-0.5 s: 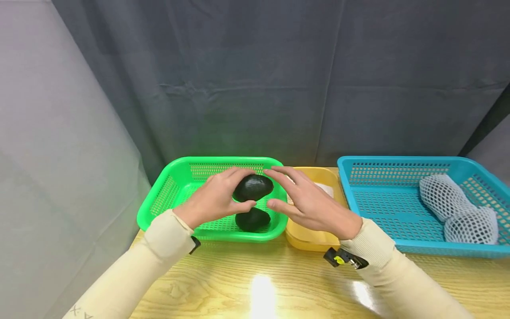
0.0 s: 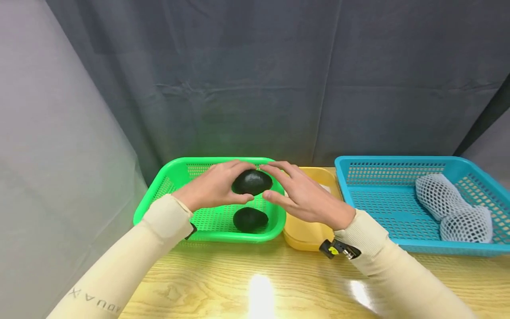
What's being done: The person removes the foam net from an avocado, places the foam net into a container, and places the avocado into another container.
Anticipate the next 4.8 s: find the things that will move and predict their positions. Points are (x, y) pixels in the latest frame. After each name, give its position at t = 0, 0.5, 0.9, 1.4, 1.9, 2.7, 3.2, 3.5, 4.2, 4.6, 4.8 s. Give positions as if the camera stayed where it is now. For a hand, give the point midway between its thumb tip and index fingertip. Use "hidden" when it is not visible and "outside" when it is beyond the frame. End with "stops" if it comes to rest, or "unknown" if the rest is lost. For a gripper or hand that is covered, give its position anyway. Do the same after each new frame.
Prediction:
dark green avocado: (252, 183) (252, 178) (255, 183) (256, 190) (258, 195) (262, 199) (261, 201) (257, 200) stops
left hand: (262, 184) (261, 180) (263, 185) (263, 190) (265, 198) (270, 198) (271, 198) (269, 197) (268, 188) (270, 184) (273, 181)
right hand: (269, 181) (269, 177) (268, 177) (266, 179) (265, 180) (267, 183) (267, 183) (270, 182) (281, 178) (292, 175) (302, 173)

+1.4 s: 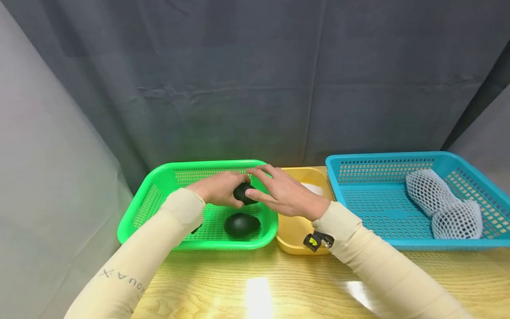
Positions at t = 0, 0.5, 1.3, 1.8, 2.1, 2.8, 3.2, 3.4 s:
dark green avocado: (246, 193) (249, 198) (253, 202) (252, 204) (248, 203) (244, 203) stops
left hand: (253, 193) (256, 201) (262, 201) (262, 201) (260, 200) (258, 191) (260, 186) (263, 184)
right hand: (255, 182) (255, 183) (256, 186) (257, 186) (260, 185) (271, 180) (282, 176) (292, 174)

